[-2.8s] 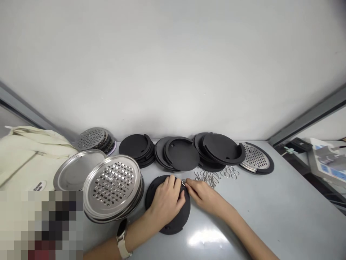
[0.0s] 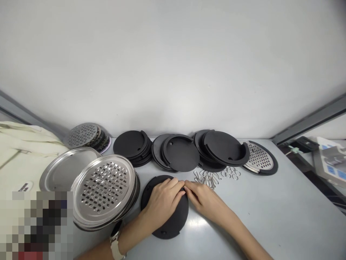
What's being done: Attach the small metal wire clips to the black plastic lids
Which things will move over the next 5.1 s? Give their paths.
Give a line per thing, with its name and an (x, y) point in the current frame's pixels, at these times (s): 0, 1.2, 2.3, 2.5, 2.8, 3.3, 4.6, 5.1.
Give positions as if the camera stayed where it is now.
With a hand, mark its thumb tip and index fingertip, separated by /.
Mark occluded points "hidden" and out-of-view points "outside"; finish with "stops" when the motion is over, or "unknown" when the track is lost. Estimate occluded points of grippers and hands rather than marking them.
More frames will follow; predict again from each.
right hand: (187, 187)/(187, 195) (188, 188)/(196, 201) (188, 188)/(192, 202) (188, 188)/(192, 202) (188, 188)/(191, 202) (188, 188)/(190, 202) (188, 191)/(195, 205) (189, 192)/(197, 206)

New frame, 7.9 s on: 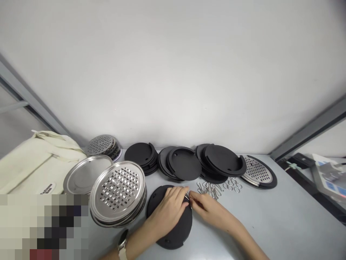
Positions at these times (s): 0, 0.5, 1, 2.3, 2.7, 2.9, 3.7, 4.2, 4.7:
left hand: (187, 203)/(191, 191) (184, 203)/(186, 196) (186, 202)/(189, 197) (187, 202)/(191, 196) (187, 203)/(192, 197) (187, 203)/(192, 197) (183, 200)/(181, 199) (181, 202)/(187, 193) (183, 202)/(187, 197)
right hand: (192, 200)/(195, 208) (191, 198)/(196, 208) (191, 199)/(193, 209) (191, 203)/(199, 214) (192, 203)/(200, 215) (192, 204)/(201, 215) (193, 196)/(200, 207) (191, 200)/(193, 210) (191, 203)/(196, 212)

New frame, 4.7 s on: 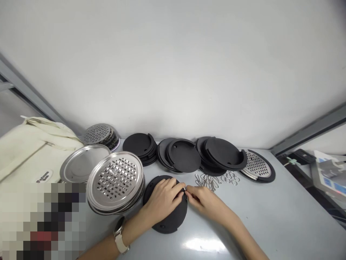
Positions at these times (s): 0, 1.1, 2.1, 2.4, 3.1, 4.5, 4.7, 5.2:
left hand: (181, 193)/(185, 188) (181, 192)/(188, 184) (183, 194)/(186, 184) (183, 193)/(188, 181) (183, 193)/(187, 183) (183, 193)/(186, 185) stops

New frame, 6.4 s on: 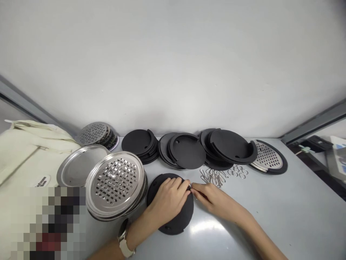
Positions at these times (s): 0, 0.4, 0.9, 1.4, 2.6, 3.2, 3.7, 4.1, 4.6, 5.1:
small metal wire clip: (191, 186) (191, 187) (191, 187) (191, 188) (191, 191) (193, 193) (190, 198) (191, 200) (193, 197) (191, 194)
left hand: (188, 191)/(190, 185) (188, 191)/(190, 181) (187, 191)/(192, 183) (188, 192)/(192, 184) (190, 197)/(192, 189) (190, 200)/(192, 192) (190, 202)/(193, 191) (189, 202)/(193, 190) (192, 203)/(195, 199) (191, 201)/(193, 196)
right hand: (194, 190)/(197, 201) (194, 190)/(200, 202) (193, 189)/(194, 199) (194, 192)/(201, 201) (194, 194)/(202, 204) (197, 200)/(201, 207) (193, 207)/(197, 211) (194, 209)/(198, 212) (194, 208)/(197, 211) (192, 202)/(199, 207)

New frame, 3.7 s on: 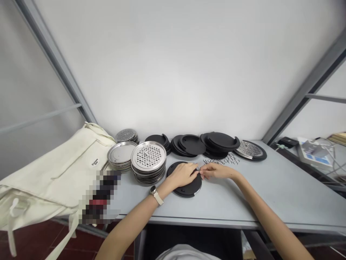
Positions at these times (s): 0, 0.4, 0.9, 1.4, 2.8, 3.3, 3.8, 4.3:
right hand: (201, 172)/(205, 180) (202, 172)/(205, 181) (202, 173)/(205, 181) (200, 171)/(206, 178) (206, 174)/(209, 178) (206, 175)/(209, 178) (208, 176)/(211, 179) (201, 170)/(206, 176)

